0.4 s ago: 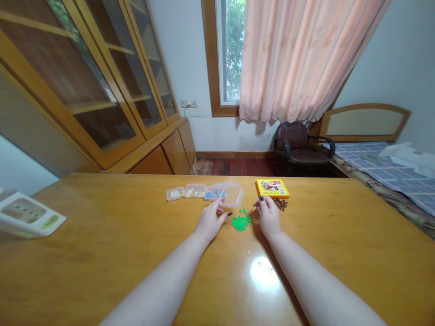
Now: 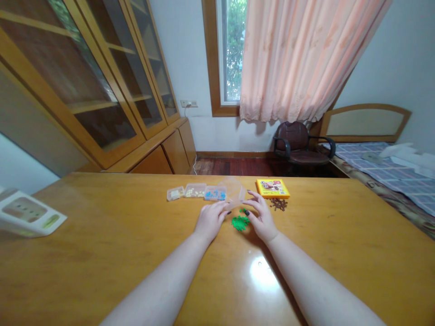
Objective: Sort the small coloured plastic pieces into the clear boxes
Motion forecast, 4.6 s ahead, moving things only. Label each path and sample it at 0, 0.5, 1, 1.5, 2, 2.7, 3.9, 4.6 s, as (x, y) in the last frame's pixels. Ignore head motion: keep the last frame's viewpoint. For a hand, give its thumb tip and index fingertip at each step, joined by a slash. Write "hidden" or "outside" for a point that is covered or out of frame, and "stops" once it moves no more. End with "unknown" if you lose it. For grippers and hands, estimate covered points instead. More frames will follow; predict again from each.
clear plastic box with hinged lid: (232, 195) (238, 198) (241, 199) (240, 200) (239, 193) (239, 193) (240, 198) (237, 198)
left hand: (226, 211)/(230, 204) (222, 211)/(228, 205) (237, 221)/(235, 202) (234, 220)/(234, 208) (236, 225)/(237, 210) (237, 215)/(237, 201) (234, 212)/(234, 211) (232, 211)/(234, 211)
right hand: (247, 211)/(243, 205) (255, 202)/(251, 190) (248, 201)/(249, 189) (253, 198)/(250, 196) (244, 208)/(244, 194) (243, 208)/(243, 197) (253, 203)/(252, 207) (248, 216)/(246, 217)

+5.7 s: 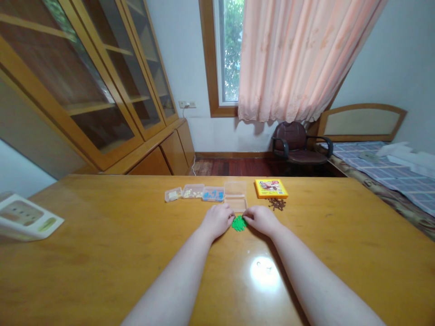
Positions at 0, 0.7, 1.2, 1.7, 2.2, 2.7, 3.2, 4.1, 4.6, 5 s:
left hand: (233, 216)/(232, 218) (229, 218)/(231, 219) (229, 224)/(229, 222) (228, 220)/(227, 222) (229, 207)/(231, 206) (231, 219)/(233, 220) (230, 220)/(231, 220) (231, 215)/(232, 215) (234, 220)/(237, 220) (233, 220)/(234, 221)
right hand: (245, 217)/(245, 219) (246, 208)/(243, 206) (248, 218)/(245, 217) (246, 214)/(244, 215) (245, 214)/(243, 216) (242, 219)/(240, 220) (252, 203)/(250, 200) (251, 208)/(250, 208) (252, 206)/(253, 208) (249, 205)/(248, 204)

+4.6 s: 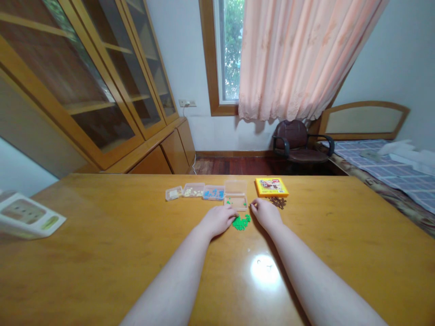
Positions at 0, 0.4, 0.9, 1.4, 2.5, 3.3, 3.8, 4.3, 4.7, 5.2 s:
left hand: (234, 218)/(238, 218) (234, 219)/(234, 220) (232, 211)/(234, 211) (233, 217)/(234, 216) (230, 215)/(230, 216) (230, 207)/(231, 205) (236, 218)/(236, 218) (234, 214)/(234, 214) (234, 219)/(235, 217) (234, 214)/(234, 215)
right hand: (253, 205)/(253, 207) (250, 203)/(248, 202) (249, 212)/(249, 215) (247, 216)/(246, 218) (248, 216)/(246, 218) (248, 207)/(246, 208) (251, 216)/(249, 216) (250, 217)/(248, 218) (249, 206)/(247, 205) (252, 217)/(250, 217)

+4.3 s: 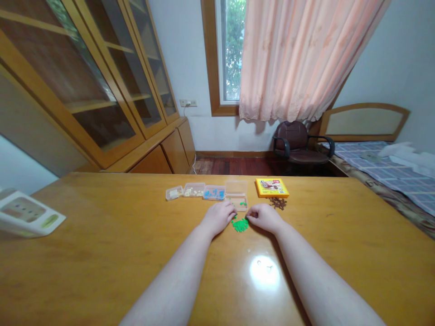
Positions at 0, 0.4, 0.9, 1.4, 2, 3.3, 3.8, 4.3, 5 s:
left hand: (234, 215)/(234, 215) (234, 219)/(235, 218) (234, 215)/(234, 215) (221, 202)/(222, 201) (200, 205)/(199, 202) (224, 218)/(220, 217) (223, 216)/(222, 216) (222, 215)/(222, 218) (228, 212)/(230, 212)
right hand: (250, 217)/(248, 219) (249, 206)/(247, 206) (252, 217)/(250, 218) (252, 215)/(252, 218) (253, 216)/(253, 216) (247, 207)/(247, 209) (247, 216)/(246, 215) (247, 215)/(248, 218) (247, 216)/(248, 220)

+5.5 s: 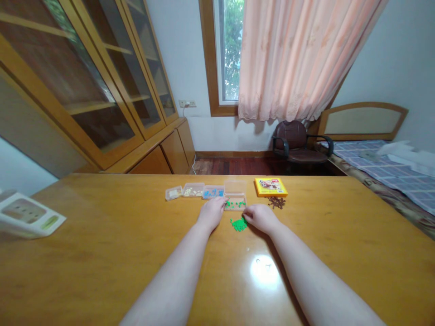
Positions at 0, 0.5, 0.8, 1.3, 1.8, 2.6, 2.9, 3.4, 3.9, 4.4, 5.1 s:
left hand: (225, 205)/(229, 201) (233, 211)/(236, 210) (232, 212)/(234, 211) (247, 228)/(252, 220) (243, 232)/(246, 220) (229, 215)/(230, 215) (229, 221)/(231, 220) (229, 217)/(230, 218) (232, 214)/(233, 214) (230, 216)/(232, 218) (227, 221)/(227, 220)
right hand: (246, 215)/(246, 218) (247, 215)/(248, 218) (247, 207)/(246, 207) (253, 200)/(249, 201) (252, 201)/(249, 202) (246, 213)/(244, 214) (249, 205)/(245, 202) (245, 213)/(242, 215) (245, 218)/(240, 216) (244, 216)/(246, 221) (245, 213)/(242, 212)

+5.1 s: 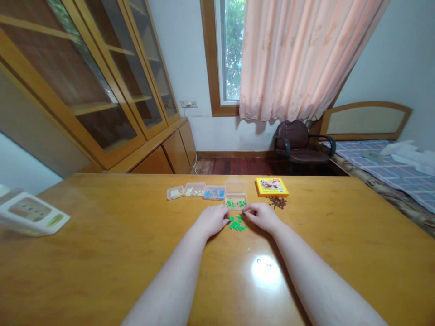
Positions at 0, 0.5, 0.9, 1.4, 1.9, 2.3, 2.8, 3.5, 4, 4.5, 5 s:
left hand: (228, 221)/(228, 220) (227, 221)/(229, 222) (228, 221)/(228, 221) (230, 223)/(233, 223) (228, 208)/(230, 204) (231, 219)/(231, 218) (231, 210)/(230, 212) (238, 220)/(238, 220) (238, 220)/(240, 219) (236, 219)/(237, 219) (234, 216)/(233, 218)

